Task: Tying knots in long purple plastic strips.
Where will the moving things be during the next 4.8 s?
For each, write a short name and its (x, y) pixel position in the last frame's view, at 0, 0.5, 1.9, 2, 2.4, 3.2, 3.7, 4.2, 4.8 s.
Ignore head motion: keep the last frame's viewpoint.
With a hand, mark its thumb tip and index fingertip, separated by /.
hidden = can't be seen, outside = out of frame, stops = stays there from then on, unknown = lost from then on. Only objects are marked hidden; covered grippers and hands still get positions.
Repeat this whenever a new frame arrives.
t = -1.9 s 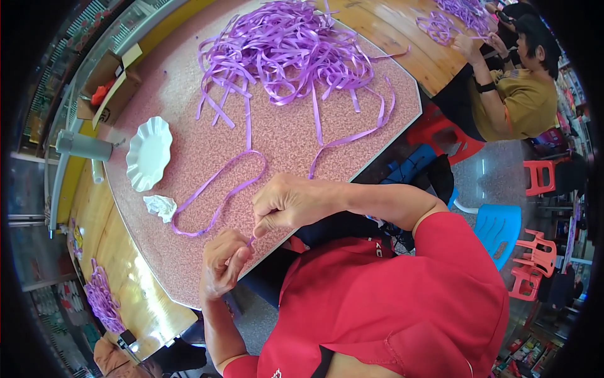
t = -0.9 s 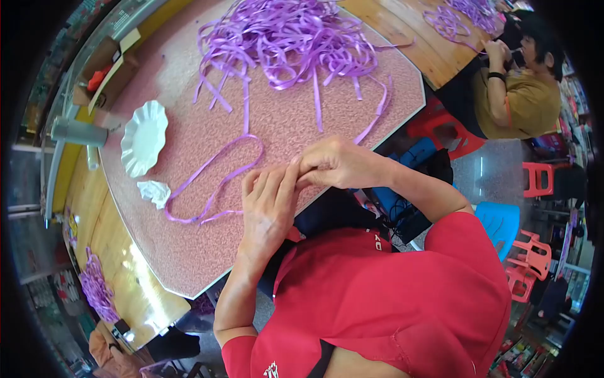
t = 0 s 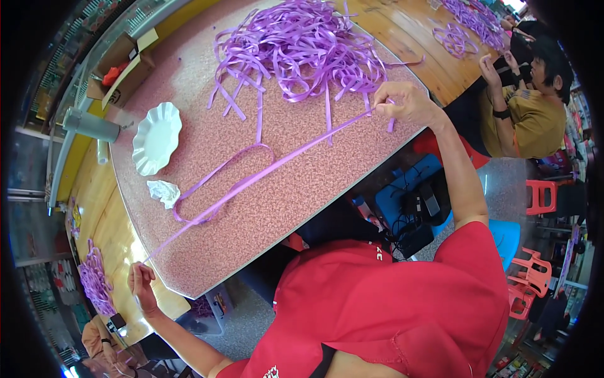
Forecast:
purple plastic strip: (274, 167) (276, 160) (290, 149) (284, 153) (286, 184) (276, 186) (282, 202) (277, 199) (275, 198)
left hand: (135, 264)/(146, 270) (168, 241)/(182, 235) (181, 207)/(190, 184) (176, 210)/(183, 188) (203, 198)/(211, 175) (256, 182)/(253, 168) (239, 181)/(240, 172) (253, 185)/(250, 177) unknown
right hand: (378, 112)/(377, 110) (361, 134)/(358, 132) (462, 86)/(454, 78) (464, 83)/(457, 76) (408, 85)/(398, 67) (257, 174)/(250, 168) (265, 163)/(252, 152) (263, 169)/(254, 168) (263, 172)/(255, 170)

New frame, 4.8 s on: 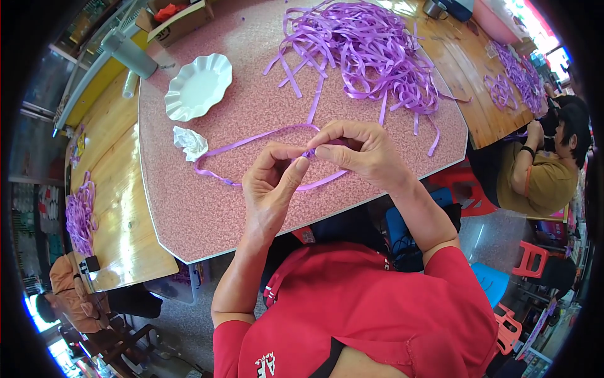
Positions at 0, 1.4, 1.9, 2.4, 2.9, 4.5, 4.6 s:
purple plastic strip: (324, 181) (304, 177) (302, 170) (308, 170) (312, 164) (315, 173) (316, 175)
right hand: (321, 152)/(312, 147) (308, 157)/(300, 149) (313, 175)/(306, 164) (313, 165)/(306, 156) (315, 170)/(309, 159) (323, 179)/(318, 165) (323, 182)/(319, 169)

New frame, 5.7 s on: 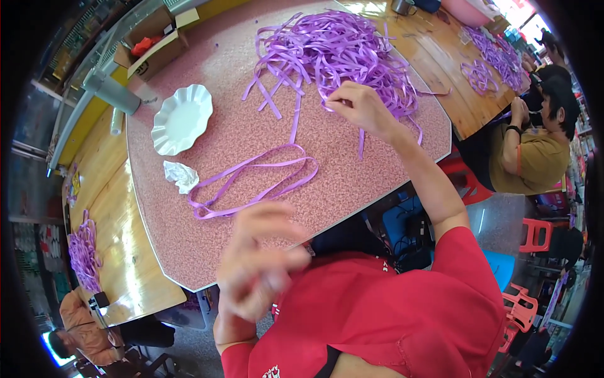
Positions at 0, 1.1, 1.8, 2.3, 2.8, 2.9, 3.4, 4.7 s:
purple plastic strip: hidden hidden (333, 73) (402, 123) (307, 126) (308, 119) (287, 112) (306, 146)
left hand: (275, 276)/(290, 254) (319, 315)/(338, 274) (323, 98)/(306, 58) (313, 168)/(317, 166) (284, 153)/(287, 154) (278, 143)/(281, 144) (205, 124)/(195, 122) (263, 147)/(274, 157)
right hand: (334, 100)/(335, 95) (356, 45)/(363, 52) (345, 67)/(352, 75) (431, 97)/(423, 91) (368, 49)/(366, 37) (315, 82)/(305, 62) (259, 117)/(253, 112) (288, 153)/(280, 145)

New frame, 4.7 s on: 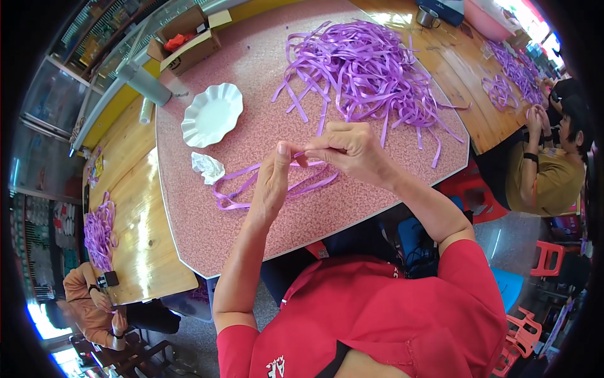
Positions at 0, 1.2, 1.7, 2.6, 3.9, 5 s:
purple plastic strip: (330, 148) (363, 137) (365, 134) (371, 134) (379, 136) (382, 152)
left hand: (290, 146)/(300, 157) (299, 169)/(295, 164) (310, 173)/(311, 167) (305, 167)/(302, 158) (303, 165)/(300, 159) (307, 167)/(305, 161)
right hand: (313, 153)/(307, 145) (317, 156)/(313, 158) (315, 156)/(312, 162) (315, 165)/(313, 159) (315, 153)/(310, 160) (320, 152)/(313, 156)

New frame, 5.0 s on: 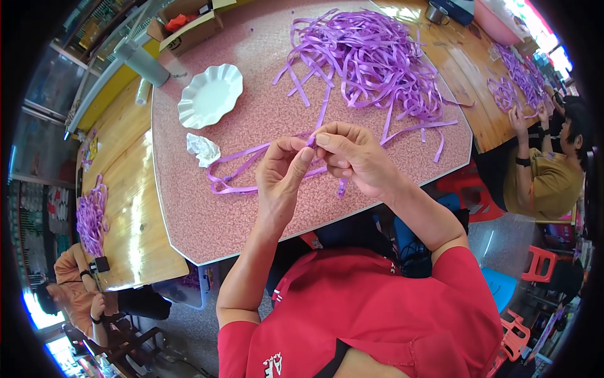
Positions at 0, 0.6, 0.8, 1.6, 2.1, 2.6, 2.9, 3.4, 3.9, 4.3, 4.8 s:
left hand: (307, 152)/(305, 145) (307, 150)/(307, 146) (310, 152)/(305, 143) (315, 149)/(308, 142) (311, 150)/(311, 135) (307, 149)/(305, 144) (308, 151)/(303, 144) (316, 155)/(311, 148) (317, 161)/(313, 153) (318, 161)/(313, 153) (326, 162)/(319, 149)
right hand: (322, 136)/(315, 140) (322, 142)/(315, 143) (325, 139)/(319, 143) (326, 134)/(323, 143) (326, 131)/(321, 141) (327, 138)/(318, 140) (324, 146)/(319, 141) (329, 151)/(323, 145) (328, 154)/(324, 149) (328, 153)/(324, 148) (335, 155)/(334, 152)

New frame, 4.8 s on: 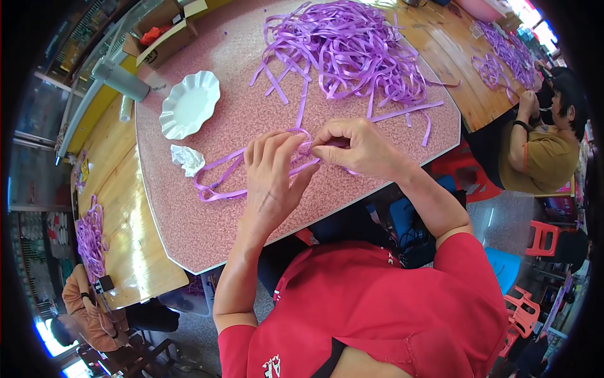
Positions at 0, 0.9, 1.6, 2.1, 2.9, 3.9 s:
purple plastic strip: (376, 119) (373, 120) (338, 147) (348, 145) (351, 102) (370, 138)
left hand: (309, 158)/(300, 147) (302, 175)/(297, 173) (319, 169)/(327, 153) (322, 173)/(326, 163) (268, 153)/(276, 152) (259, 156)/(271, 160)
right hand: (317, 151)/(317, 148) (313, 159)/(314, 157) (339, 128)/(327, 124) (356, 111)/(353, 104) (376, 89)/(370, 84) (297, 158)/(295, 154)

